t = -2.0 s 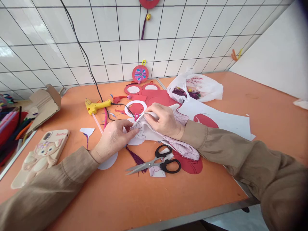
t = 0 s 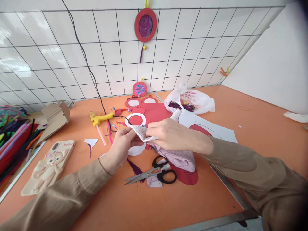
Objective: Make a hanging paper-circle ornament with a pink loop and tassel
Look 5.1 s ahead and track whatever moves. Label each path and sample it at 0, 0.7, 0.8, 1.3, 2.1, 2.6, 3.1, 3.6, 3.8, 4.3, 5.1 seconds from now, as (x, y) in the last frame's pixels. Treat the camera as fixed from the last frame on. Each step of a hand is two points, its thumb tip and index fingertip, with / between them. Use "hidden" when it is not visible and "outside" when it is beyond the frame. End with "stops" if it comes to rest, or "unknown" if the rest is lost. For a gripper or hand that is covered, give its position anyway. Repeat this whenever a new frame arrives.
white and pink floral fabric: (171, 152) (170, 156) (168, 152) (169, 147) (170, 154) (168, 144) (167, 142) (167, 140) (167, 136) (168, 132) (158, 138)
left hand: (143, 130)/(145, 132) (144, 130)/(146, 133) (144, 129)/(146, 132) (140, 125)/(144, 134) (145, 135)/(141, 143) (147, 131)/(139, 140) (137, 130)/(135, 137) (142, 127)/(139, 129) (147, 122)/(142, 126) (150, 111)/(149, 118) (137, 118)/(137, 118)
right hand: (150, 137)/(153, 140) (148, 139)/(160, 146) (150, 131)/(159, 141) (150, 134)/(157, 137) (151, 142)/(151, 141) (149, 124)/(155, 131) (153, 117)/(155, 122) (153, 117)/(157, 122) (157, 113)/(163, 116) (163, 107)/(164, 109) (158, 123)/(159, 131)

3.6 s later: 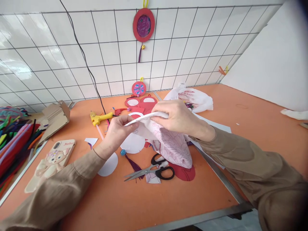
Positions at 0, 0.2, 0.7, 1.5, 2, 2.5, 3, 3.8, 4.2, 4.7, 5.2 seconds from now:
white and pink floral fabric: (165, 137) (165, 134) (166, 130) (156, 135) (156, 135) (159, 132) (159, 134) (157, 136) (156, 139) (157, 130) (169, 106)
left hand: (141, 125)/(138, 127) (145, 121)/(141, 125) (148, 110)/(148, 117) (136, 117)/(136, 117) (144, 119)/(140, 121) (148, 119)/(147, 124) (148, 114)/(141, 122) (142, 101)/(139, 120) (141, 100)/(137, 119) (146, 108)/(148, 110) (150, 94)/(152, 92)
right hand: (151, 116)/(156, 120) (155, 111)/(160, 115) (161, 106)/(162, 108) (156, 122)/(157, 129) (154, 114)/(152, 118) (158, 108)/(160, 112) (155, 111)/(164, 114) (149, 119)/(158, 121) (149, 122)/(150, 124) (158, 109)/(152, 111) (166, 99)/(167, 100)

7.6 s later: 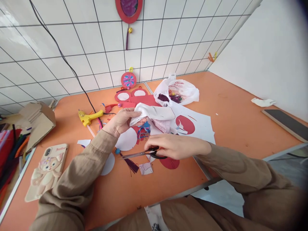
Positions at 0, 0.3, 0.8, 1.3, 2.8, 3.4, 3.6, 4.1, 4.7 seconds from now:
black-handled scissors: (147, 153) (153, 135) (154, 138) (145, 130) stops
left hand: (141, 114)/(144, 113) (140, 115)/(142, 114) (142, 115)/(141, 116) (141, 118)/(140, 115) (146, 119)/(140, 121) stops
right hand: (156, 153)/(147, 154) (161, 143)/(149, 140) (162, 141)/(152, 148) (147, 129)/(140, 136) (146, 131)/(143, 136) stops

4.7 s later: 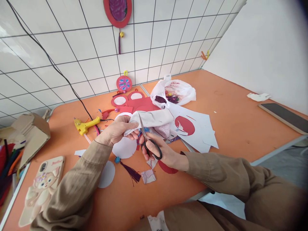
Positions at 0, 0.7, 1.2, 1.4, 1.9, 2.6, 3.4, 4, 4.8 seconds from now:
white and pink floral fabric: (154, 120) (154, 120) (154, 121) (153, 120) (154, 120) (153, 120) (146, 120) stops
black-handled scissors: (145, 136) (146, 138) (145, 137) (145, 136) (145, 136) (145, 138) (139, 177) (134, 188) (128, 176)
left hand: (144, 126)/(138, 128) (145, 126)/(136, 128) (143, 127)/(136, 128) (144, 128)/(136, 128) (143, 123)/(137, 127) (138, 120)/(135, 127) (132, 116)/(132, 120) stops
right hand: (144, 140)/(143, 145) (143, 142)/(144, 146) (143, 143)/(144, 147) (145, 146)/(144, 147) (144, 145)/(144, 146) (144, 145)/(142, 146) (154, 170)/(150, 174) (147, 181)/(147, 182) (144, 186)/(150, 186)

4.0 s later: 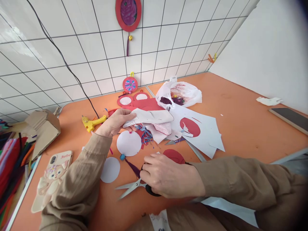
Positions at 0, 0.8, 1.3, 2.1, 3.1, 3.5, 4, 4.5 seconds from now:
white and pink floral fabric: (153, 119) (151, 120) (152, 127) (152, 110) (150, 118) (150, 118) (154, 123) (150, 126)
black-handled scissors: (139, 184) (133, 173) stops
left hand: (140, 115)/(138, 120) (140, 115)/(139, 121) (139, 116)/(134, 120) (134, 102)/(131, 101) (130, 107)/(123, 112) (131, 108)/(124, 111) (136, 113)/(131, 114) (133, 117)/(129, 118)
right hand: (152, 179)/(151, 180) (149, 183)/(155, 183) (142, 114)/(143, 117) (142, 89)/(151, 93) (143, 103)/(144, 107) (145, 101)/(145, 105) (142, 110)/(137, 109) unknown

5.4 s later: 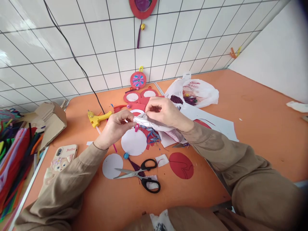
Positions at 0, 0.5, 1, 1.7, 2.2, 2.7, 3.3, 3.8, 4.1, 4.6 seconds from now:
white and pink floral fabric: (158, 126) (158, 133) (159, 126) (154, 130) (155, 122) (157, 123) (151, 122) (153, 121) (156, 119) (158, 117)
left hand: (137, 123)/(134, 124) (139, 125)/(140, 129) (142, 125)/(137, 127) (146, 128)/(146, 134) (143, 125)/(141, 103) (133, 111)/(151, 122) (144, 120)/(145, 113) (151, 134)/(150, 114) (155, 137)/(155, 121) (135, 107)/(127, 90)
right hand: (148, 113)/(149, 116) (142, 126)/(139, 126) (148, 115)/(150, 116) (148, 117)/(151, 119) unknown

